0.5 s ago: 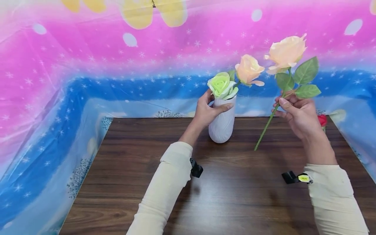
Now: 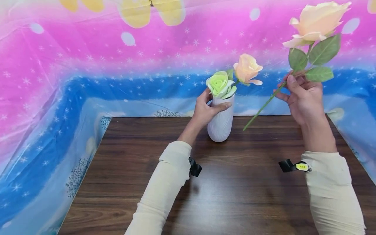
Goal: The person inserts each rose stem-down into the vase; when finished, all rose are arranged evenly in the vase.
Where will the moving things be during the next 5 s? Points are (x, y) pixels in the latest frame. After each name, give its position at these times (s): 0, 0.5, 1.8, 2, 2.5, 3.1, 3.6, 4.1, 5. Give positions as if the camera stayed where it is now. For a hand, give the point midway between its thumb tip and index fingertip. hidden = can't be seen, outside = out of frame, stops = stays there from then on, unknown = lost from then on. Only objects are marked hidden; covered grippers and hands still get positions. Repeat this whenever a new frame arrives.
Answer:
large peach rose with leafy stem: (302, 65) (324, 40) (296, 39) (285, 44) (267, 57) (247, 68) (241, 73) (232, 80) (228, 80)
right hand: (280, 78) (296, 51) (270, 47) (263, 52) (247, 64) (234, 76) (232, 80) (229, 83) (251, 93)

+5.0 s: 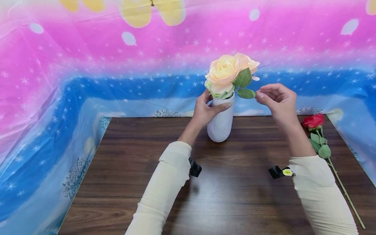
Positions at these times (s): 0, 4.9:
red rose with leafy stem: (321, 146) (307, 137)
right hand: (251, 93) (298, 131)

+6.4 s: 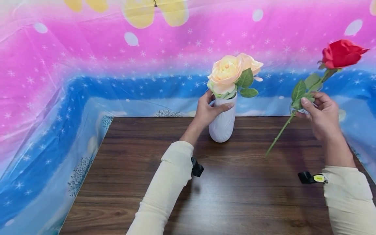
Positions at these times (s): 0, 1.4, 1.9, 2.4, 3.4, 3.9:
red rose with leafy stem: (307, 95) (340, 65) (337, 56) (334, 48) (270, 63) hidden
right hand: (294, 99) (342, 55) unknown

